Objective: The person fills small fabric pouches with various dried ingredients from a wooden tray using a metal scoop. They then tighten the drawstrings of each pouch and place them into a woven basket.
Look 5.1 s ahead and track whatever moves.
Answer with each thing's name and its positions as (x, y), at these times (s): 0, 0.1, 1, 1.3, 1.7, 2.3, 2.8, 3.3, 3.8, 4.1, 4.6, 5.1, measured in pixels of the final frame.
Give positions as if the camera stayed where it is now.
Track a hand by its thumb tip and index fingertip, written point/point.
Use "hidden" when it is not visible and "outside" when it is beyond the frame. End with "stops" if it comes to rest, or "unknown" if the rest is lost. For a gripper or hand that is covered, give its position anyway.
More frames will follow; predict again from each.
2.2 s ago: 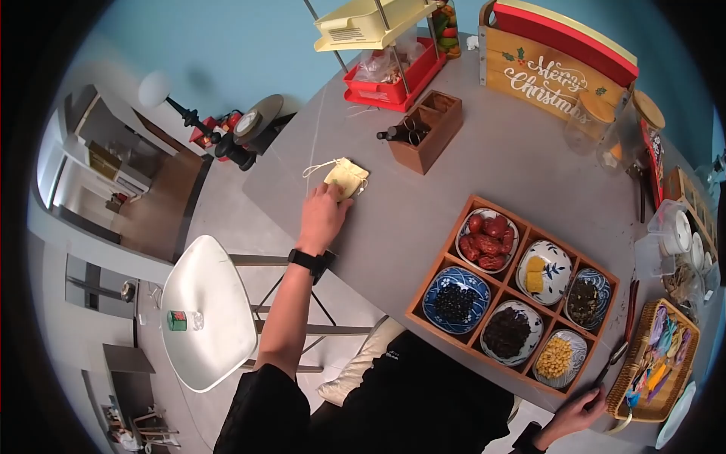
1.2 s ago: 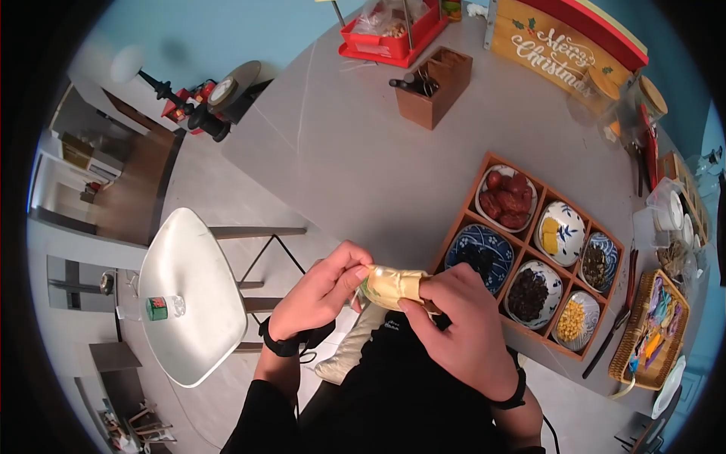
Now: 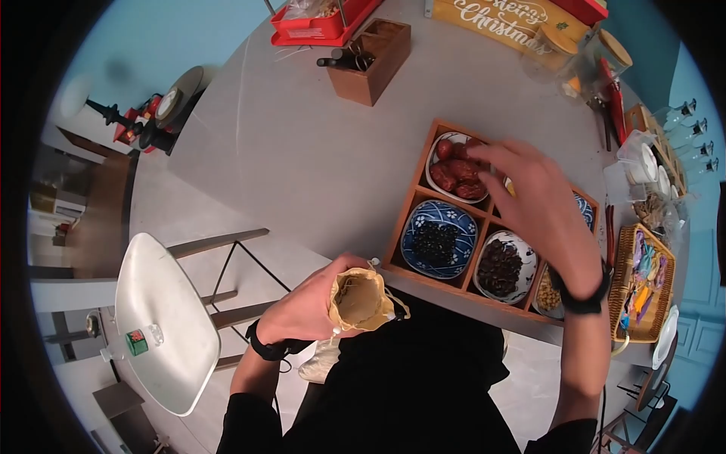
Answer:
yellow drawstring pouch: (360, 300) (364, 296) (356, 299) (365, 307) (369, 308) (378, 333) (396, 329) (375, 321) (399, 307) (391, 313) (409, 354) (475, 333)
dried red date: (466, 170) (479, 167) (349, 293) (355, 295) hidden hidden hidden (358, 315) hidden hidden hidden hidden
dried red date: hidden hidden (471, 157) (473, 157) (365, 322) hidden hidden (387, 311) hidden hidden hidden hidden
dried red date: (470, 191) (470, 191) (470, 191) (470, 191) (470, 191) (470, 191) (470, 191) (470, 191) (471, 194) (401, 313) hidden hidden
left hand: (367, 333)/(368, 277) (373, 330)/(372, 274) (376, 344)/(370, 271) (372, 343)/(372, 271) (386, 342)/(390, 268) (393, 361)/(400, 291) (403, 352)/(408, 294) (392, 336)/(400, 283) (399, 326)/(400, 280) (410, 329)/(408, 271) (429, 363)/(437, 310) (480, 338)/(494, 317)
right hand: (486, 184)/(478, 161) (480, 171)/(475, 150) (488, 177)/(484, 159) (477, 165)/(470, 146) (391, 335)/(365, 312) (432, 360)/(402, 340) (423, 368)/(412, 341) (496, 217)/(490, 198) (485, 223)/(492, 203) (425, 327)/(427, 315) (436, 355)/(434, 346) (494, 345)/(503, 328)

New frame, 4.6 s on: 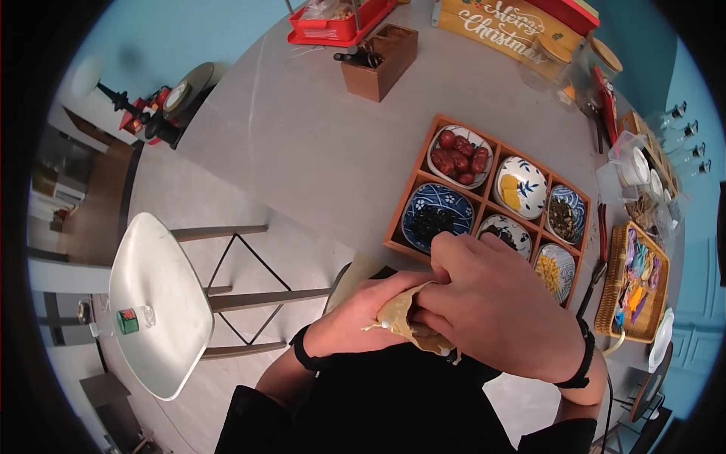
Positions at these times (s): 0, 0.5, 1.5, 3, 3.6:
yellow drawstring pouch: (408, 319) (467, 300) (491, 288) (519, 316) (627, 351)
left hand: (427, 332)/(436, 278) (478, 306)/(491, 287) (494, 252)/(501, 256) (542, 263)/(543, 278) (418, 226)/(427, 209)
right hand: (436, 316)/(434, 305) (491, 317)/(500, 299) (521, 309)/(520, 304) (506, 323)/(527, 303) (621, 350)/(625, 352)

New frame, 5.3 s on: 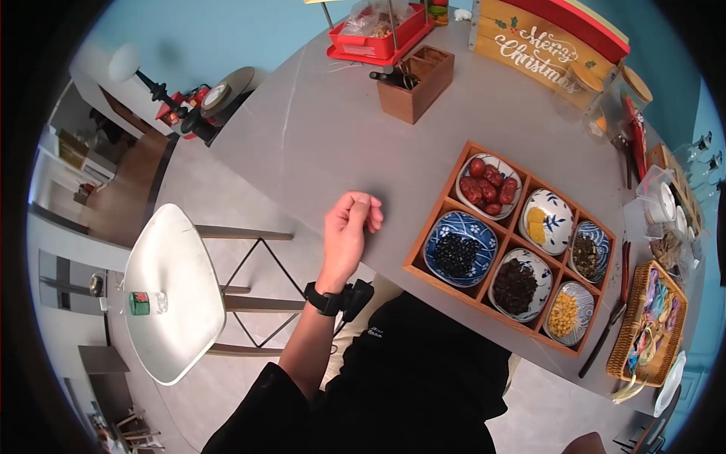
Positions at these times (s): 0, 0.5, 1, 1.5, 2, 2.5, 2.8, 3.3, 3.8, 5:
yellow drawstring pouch: (648, 342) (648, 342) (648, 342) (648, 342) (648, 342) (648, 342) (648, 342) (648, 342) (648, 342) (611, 382)

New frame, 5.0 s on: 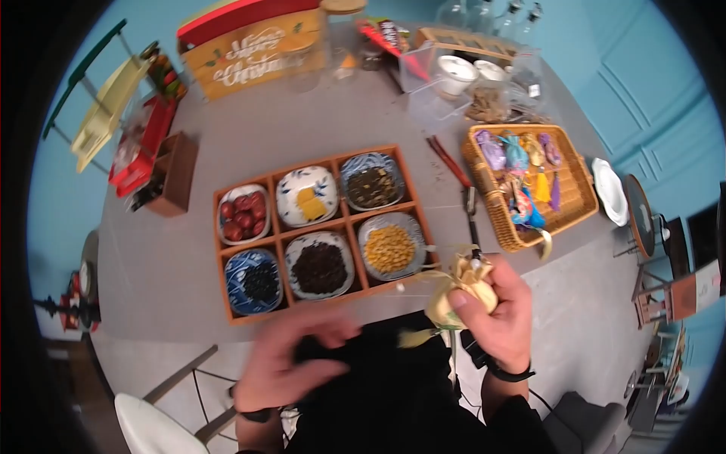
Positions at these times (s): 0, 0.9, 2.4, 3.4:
yellow drawstring pouch: (463, 295) (382, 315) (375, 359) (379, 306)
left hand: (337, 358)/(331, 304) (378, 327)/(376, 304) (385, 350)/(375, 342) (367, 319)/(358, 321)
right hand: (453, 294)/(462, 272) (389, 316)/(391, 304) (397, 362)/(390, 355) (408, 319)/(413, 302)

